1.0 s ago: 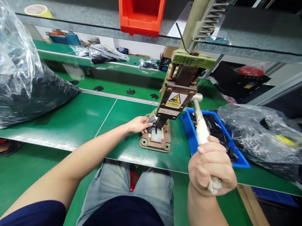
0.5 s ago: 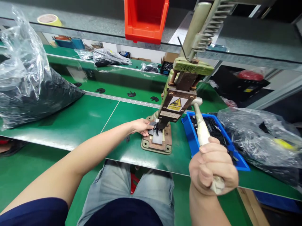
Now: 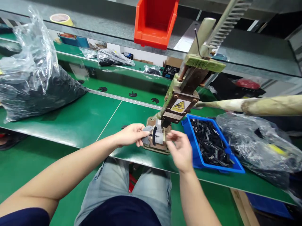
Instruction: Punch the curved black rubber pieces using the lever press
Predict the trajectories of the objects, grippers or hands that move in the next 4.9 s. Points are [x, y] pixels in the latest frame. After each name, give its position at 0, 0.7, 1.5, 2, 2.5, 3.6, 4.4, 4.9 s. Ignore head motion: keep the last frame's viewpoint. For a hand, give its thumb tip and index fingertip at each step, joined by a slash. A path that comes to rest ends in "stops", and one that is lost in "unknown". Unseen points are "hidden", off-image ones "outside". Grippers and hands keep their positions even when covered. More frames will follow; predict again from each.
cream-wrapped press lever: [255, 105] [255, 105] [255, 105] [255, 105] [255, 105] [255, 105] [255, 105] [213, 132]
curved black rubber piece: [150, 134] [155, 143] [163, 154] [197, 122] hidden [205, 113] hidden hidden
thin black strip: hidden hidden hidden hidden hidden [167, 153] [158, 130] [159, 130]
left hand: [153, 133]/[144, 135] [155, 139]/[147, 141] [164, 149]/[159, 148] [153, 158]/[146, 162] [152, 158]/[146, 162] [155, 158]/[156, 150] [152, 132]/[153, 131] [155, 131]/[158, 131]
right hand: [169, 140]/[173, 131] [157, 148]/[156, 143] [165, 156]/[163, 152] [197, 120]/[198, 120] [211, 118]/[214, 114] [175, 158]/[181, 143] [233, 139]/[245, 113] [216, 159]/[210, 161]

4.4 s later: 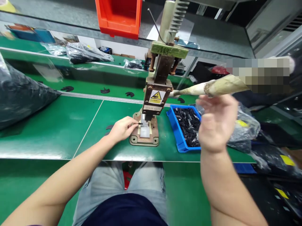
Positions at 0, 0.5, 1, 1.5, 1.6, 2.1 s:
cream-wrapped press lever: [226, 85] [185, 117] [178, 119] stops
curved black rubber piece: [110, 127] [110, 127] [110, 127] [116, 123] [118, 123] [129, 121]
left hand: [137, 126]/[138, 126] [141, 125]/[144, 125] [112, 125]/[114, 122] [115, 123]/[118, 123] [117, 122]/[119, 123] [133, 120]/[128, 123]
right hand: [201, 120]/[210, 94] [188, 141]/[185, 144] [178, 146]/[178, 150] [179, 146]/[177, 148] [179, 146]/[177, 149] [180, 147]/[178, 151]

